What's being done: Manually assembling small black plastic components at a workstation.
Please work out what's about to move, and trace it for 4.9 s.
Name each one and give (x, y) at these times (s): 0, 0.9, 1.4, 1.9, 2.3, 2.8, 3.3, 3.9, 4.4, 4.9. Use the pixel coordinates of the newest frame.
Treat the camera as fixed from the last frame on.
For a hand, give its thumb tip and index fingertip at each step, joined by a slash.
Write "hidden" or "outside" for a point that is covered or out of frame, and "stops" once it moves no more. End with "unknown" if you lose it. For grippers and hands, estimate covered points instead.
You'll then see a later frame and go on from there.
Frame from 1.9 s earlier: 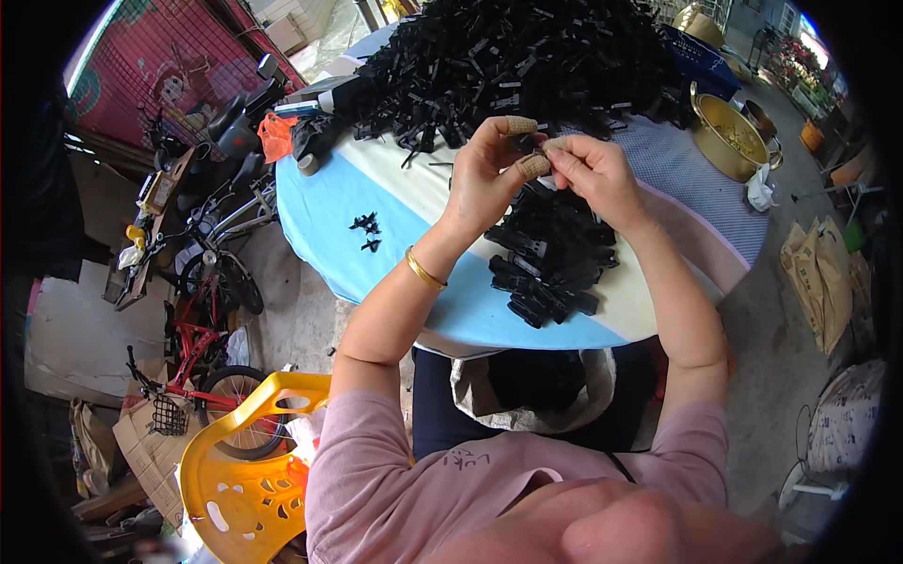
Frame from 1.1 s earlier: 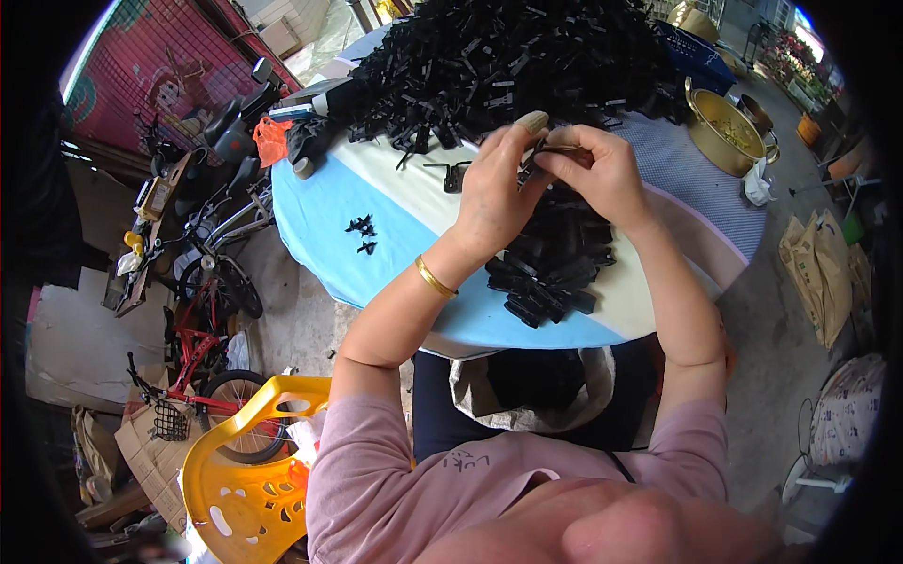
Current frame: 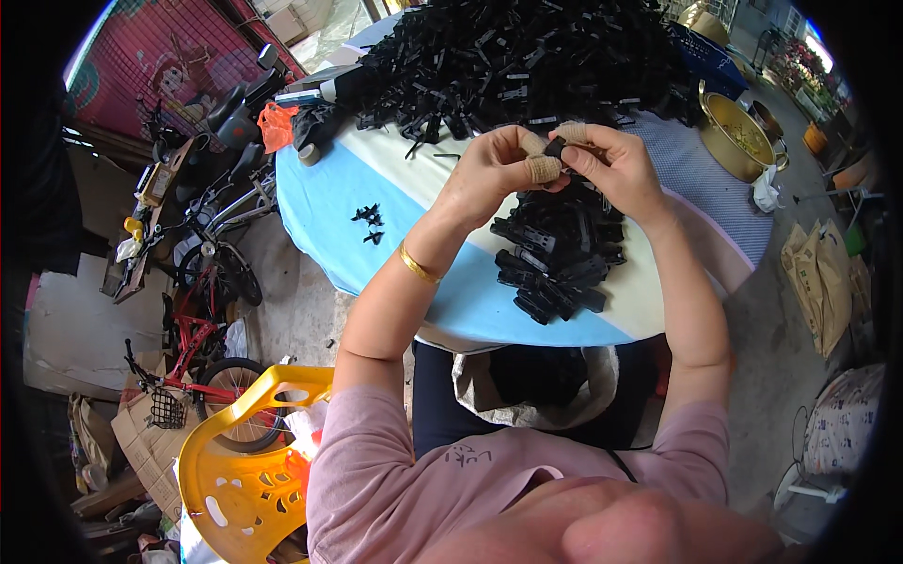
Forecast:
small black plastic clip: hidden hidden (579, 162) (541, 137) (543, 142) (539, 146) (523, 118) (556, 152) (545, 148) hidden
thin trimming tool with light blue handle: hidden hidden (598, 164) hidden hidden hidden (581, 132) (582, 148) (576, 151) (571, 154)
left hand: (553, 166)/(539, 160) (554, 159)/(551, 139) (571, 203)/(575, 170) (545, 153)/(550, 107) (556, 158)/(523, 113) (555, 163)/(543, 140) (523, 120)/(525, 105) (573, 175)/(571, 127) (560, 164)/(551, 140) (553, 153)/(550, 111)
right hand: (567, 151)/(556, 138) (567, 152)/(567, 163) (600, 173)/(599, 163) (553, 163)/(556, 150) (567, 145)/(557, 143) (563, 149)/(557, 160) (570, 143)/(567, 138) (561, 150)/(570, 144) (563, 151)/(554, 160) (569, 161)/(577, 149)

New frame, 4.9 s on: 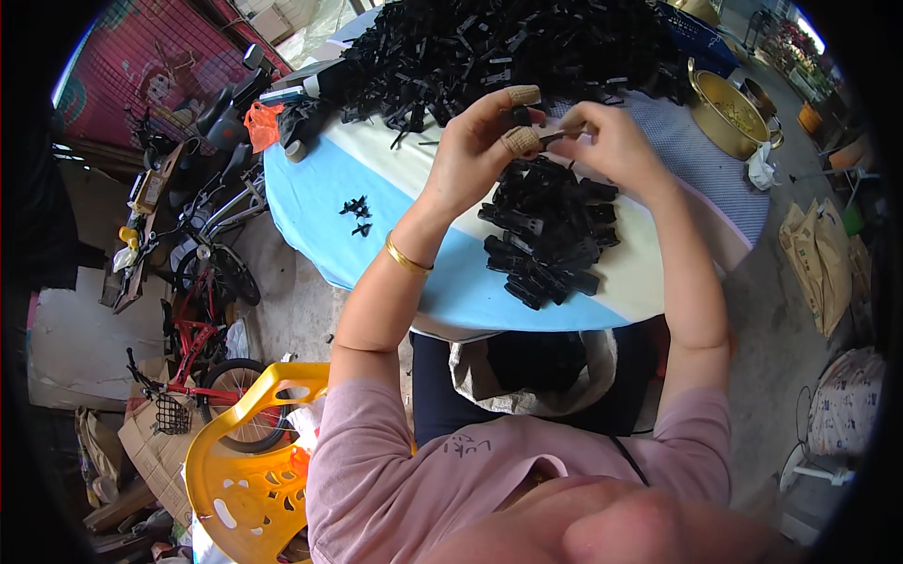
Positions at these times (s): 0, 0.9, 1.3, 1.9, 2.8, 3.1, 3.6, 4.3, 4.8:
small black plastic clip: (522, 117) (534, 147) (537, 118) (521, 114) (525, 118) (526, 119) (528, 121) (527, 149) (556, 156)
thin trimming tool with light blue handle: (559, 135) (599, 162) (581, 146) (549, 120) hidden hidden hidden hidden (582, 178)
left hand: (538, 134)/(533, 93) (535, 149)/(552, 136) (550, 148)/(533, 97) (534, 130)/(524, 87) (537, 134)/(524, 102) (540, 140)/(528, 99) (544, 141)/(536, 104) (548, 151)/(525, 89) (542, 166)/(549, 150)
right hand: (557, 143)/(564, 130) (566, 110)/(567, 102) (552, 120)/(545, 114) (563, 115)/(552, 114) (562, 128)/(553, 118) (558, 131)/(549, 128) (555, 129)/(545, 126) (540, 150)/(546, 131) (565, 138)/(556, 126)

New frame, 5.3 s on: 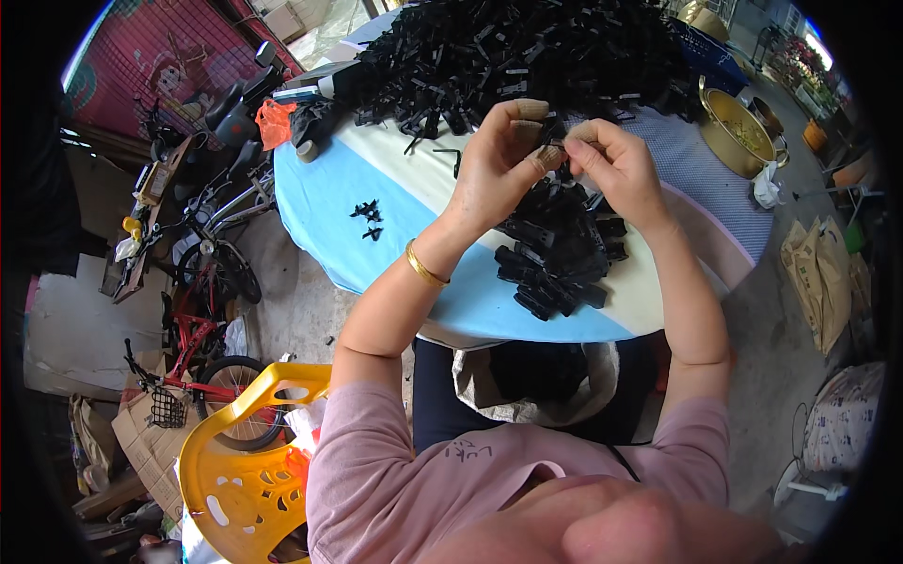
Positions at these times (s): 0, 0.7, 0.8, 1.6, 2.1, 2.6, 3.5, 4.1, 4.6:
small black plastic clip: (553, 134) (572, 163) (572, 163) hidden hidden hidden hidden hidden hidden
small black plastic clip: hidden hidden hidden (518, 139) (569, 149) (541, 141) (539, 146) (571, 166) (552, 137)
thin trimming tool with light blue handle: (610, 184) (628, 174) (632, 174) (563, 151) (606, 180) (564, 146) (588, 173) (605, 193) (607, 195)
left hand: (555, 148)/(547, 126) (561, 176)/(557, 127) (556, 174)/(558, 130) (510, 122)/(515, 109) (546, 165)/(557, 129) (557, 167)/(561, 116) (557, 159)/(548, 127) (549, 206)/(562, 129) (556, 161)/(544, 144)
right hand: (572, 142)/(567, 146) (600, 125)/(595, 125) (600, 123)/(598, 121) (540, 177)/(553, 138) (591, 138)/(574, 126) (578, 146)/(562, 140) (564, 147)/(550, 149) (582, 151)/(575, 141) (577, 143)/(569, 141)

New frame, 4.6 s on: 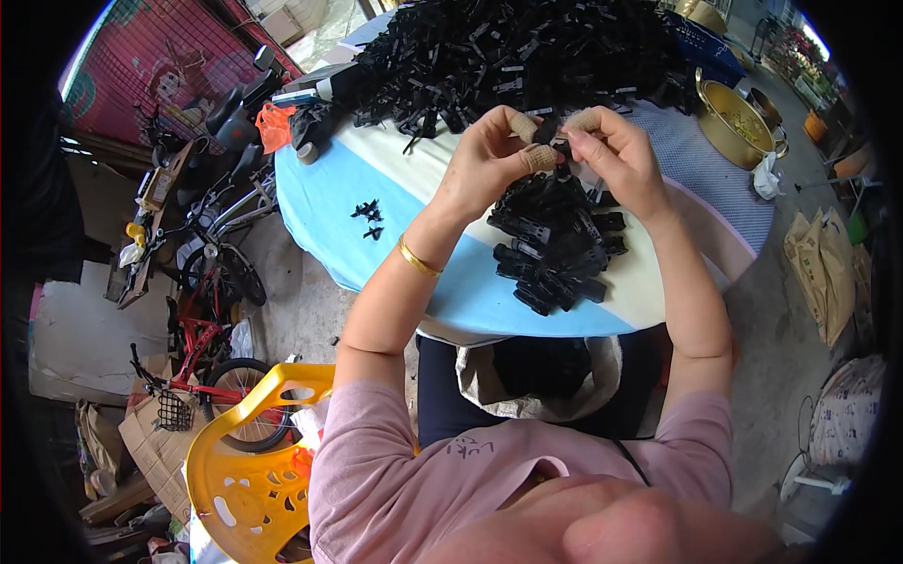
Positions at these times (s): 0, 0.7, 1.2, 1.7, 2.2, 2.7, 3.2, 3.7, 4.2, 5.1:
small black plastic clip: hidden hidden hidden (543, 126) (523, 126) (529, 144) (555, 132) (547, 156) (534, 130) hidden
thin trimming tool with light blue handle: (603, 188) (606, 190) (606, 105) (582, 162) (569, 173) (577, 172) (586, 170) (587, 177) (587, 184) (565, 146)
left hand: (551, 156)/(539, 139) (563, 160)/(557, 131) (592, 229)/(596, 201) (553, 157)/(525, 92) (542, 143)/(532, 109) (542, 151)/(536, 122) (556, 170)/(544, 100) (550, 180)/(539, 156) (546, 151)/(530, 123) (559, 201)/(559, 172)
right hand: (571, 138)/(563, 136) (579, 138)/(573, 139) (597, 113)/(607, 105) (551, 129)/(553, 127) (549, 127)/(537, 130) (549, 138)/(536, 141) (566, 131)/(565, 114) (558, 164)/(545, 143) (559, 141)/(551, 143) (580, 146)/(568, 129)

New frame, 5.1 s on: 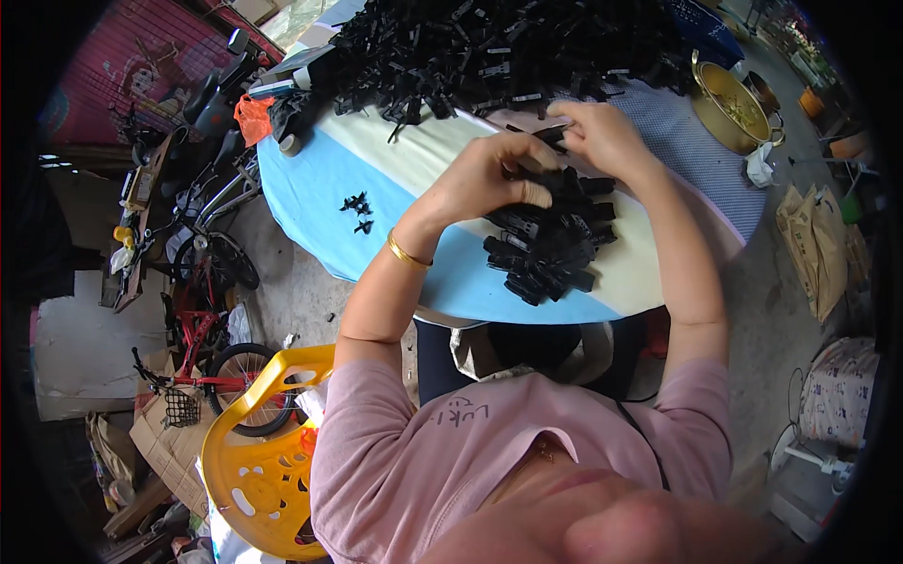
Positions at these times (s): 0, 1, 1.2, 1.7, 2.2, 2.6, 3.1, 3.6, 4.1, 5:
small black plastic clip: hidden (539, 123) (548, 121) (528, 136) (505, 134) (512, 132) (523, 131) (514, 127) (515, 137) hidden
thin trimming tool with light blue handle: (553, 131) (523, 121) (592, 150) (570, 167) (571, 170) (572, 172) (573, 174) (573, 179) (577, 145) (581, 98)
left hand: (547, 196)/(547, 165) (510, 127)/(499, 92) (515, 138)/(521, 108) (526, 153)/(525, 143) (524, 143)/(516, 120) (524, 137)/(520, 116) (509, 121)/(520, 98) (533, 146)/(523, 114) (535, 150)/(523, 124) (533, 138)/(511, 85)
right hand: (569, 131)/(556, 114) (551, 118)/(553, 104) (565, 113)/(558, 98) (549, 128)/(539, 118) (540, 135)/(537, 141) (537, 135)/(533, 143) (544, 137)/(546, 121) (543, 133)/(534, 137) (534, 140)/(526, 148) (575, 109)/(573, 98)

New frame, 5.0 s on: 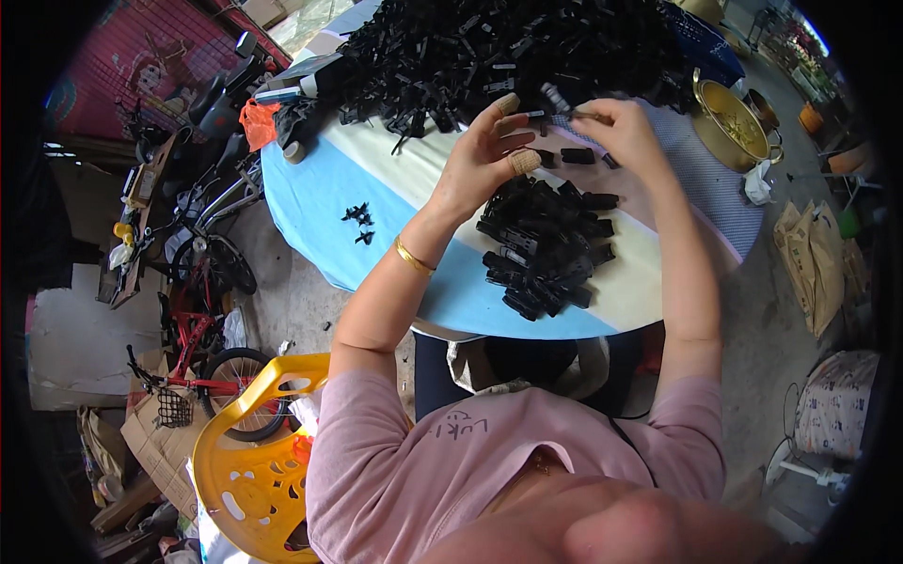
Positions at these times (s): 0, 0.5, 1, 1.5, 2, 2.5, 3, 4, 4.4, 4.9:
small black plastic clip: (556, 99) (490, 119) (515, 143) (518, 163) (549, 166) (530, 134) (533, 153) hidden hidden hidden
thin trimming tool with light blue handle: (584, 116) (533, 134) (546, 148) (559, 164) (573, 182) hidden hidden hidden hidden (537, 143)
left hand: (536, 155)/(516, 101) (506, 133)/(498, 95) (530, 160)/(523, 127) (540, 167)/(523, 110) (538, 188)/(538, 163) (530, 158)/(524, 129) (537, 169)/(531, 141) (539, 161)/(519, 97) (547, 186)/(528, 102) (529, 152)/(522, 111)
right hand: (578, 127)/(576, 115) (547, 141)/(538, 129) (539, 149)/(528, 152) (537, 154)/(538, 136) (561, 157)/(549, 147) (549, 147)/(544, 149) (548, 156)/(545, 162) (533, 141)/(528, 143) (536, 137)/(540, 144) (552, 134)/(534, 137)

